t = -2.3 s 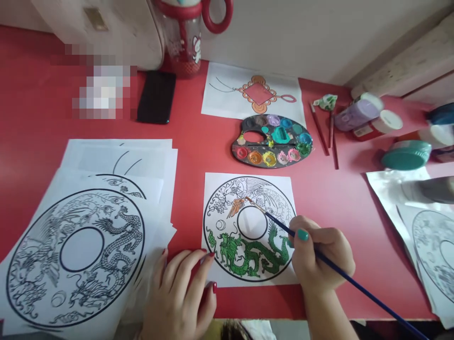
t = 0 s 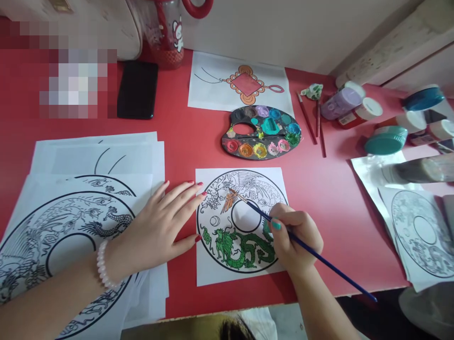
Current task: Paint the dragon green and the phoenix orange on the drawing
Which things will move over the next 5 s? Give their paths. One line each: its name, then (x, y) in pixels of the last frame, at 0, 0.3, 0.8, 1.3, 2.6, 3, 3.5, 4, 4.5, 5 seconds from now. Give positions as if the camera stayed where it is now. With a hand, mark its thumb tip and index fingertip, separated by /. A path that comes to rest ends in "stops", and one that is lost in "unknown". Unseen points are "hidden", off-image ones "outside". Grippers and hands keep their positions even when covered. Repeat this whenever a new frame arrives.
blue-handled paintbrush: (304, 246) (305, 248) (304, 248) (309, 253) (297, 235) (297, 237) (299, 236) stops
right hand: (271, 219)/(278, 230) (271, 220)/(279, 233) (271, 220)/(277, 232) (274, 222)/(282, 236) (283, 216)/(286, 231) (284, 217)/(288, 233) stops

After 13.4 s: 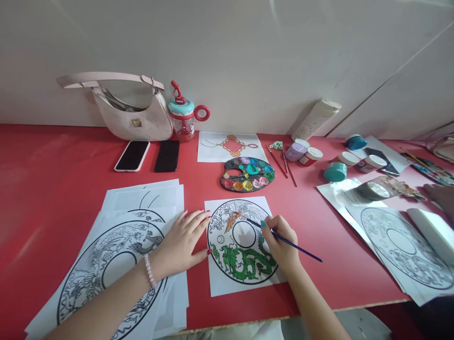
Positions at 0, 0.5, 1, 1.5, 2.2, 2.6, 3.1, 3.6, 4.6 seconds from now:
blue-handled paintbrush: (279, 237) (276, 236) (275, 235) (277, 237) (280, 236) (282, 237) (282, 237) (283, 235) (279, 227)
right hand: (265, 225)/(274, 235) (261, 223)/(272, 234) (260, 223)/(271, 235) (262, 224)/(272, 235) (264, 223)/(274, 234) (265, 225)/(276, 235) (266, 224)/(276, 234) (259, 220)/(265, 227) (256, 213)/(267, 227)

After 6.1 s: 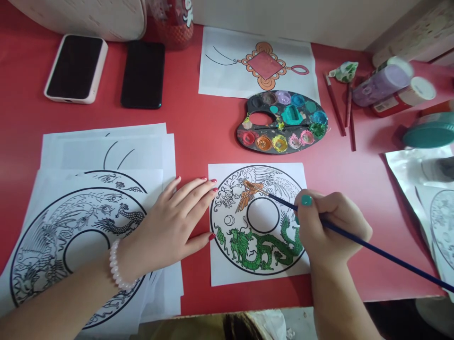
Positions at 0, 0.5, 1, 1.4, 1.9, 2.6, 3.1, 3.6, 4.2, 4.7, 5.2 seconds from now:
blue-handled paintbrush: hidden (353, 238) (354, 230) (351, 232) (349, 232) (381, 233) (385, 260) (352, 248) (344, 250) (343, 250) (342, 246)
coloring sheet with green dragon and orange phoenix: (262, 215) (262, 215) (262, 215) (262, 215) (262, 215) (256, 225) (246, 243) stops
left hand: (212, 230)/(217, 193) (211, 229)/(219, 193) (210, 230)/(216, 193) (211, 229)/(217, 193) (210, 229)/(217, 193) (204, 223)/(217, 189) (191, 216)/(217, 198) (198, 225)/(220, 207) stops

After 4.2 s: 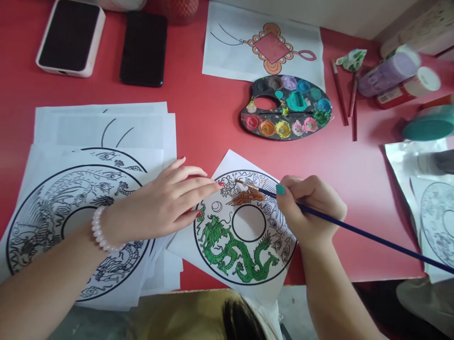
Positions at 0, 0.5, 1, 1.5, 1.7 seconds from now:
right hand: (276, 190)/(295, 207) (278, 189)/(296, 207) (283, 188)/(301, 207) (283, 184)/(298, 205) (285, 181)/(299, 204)

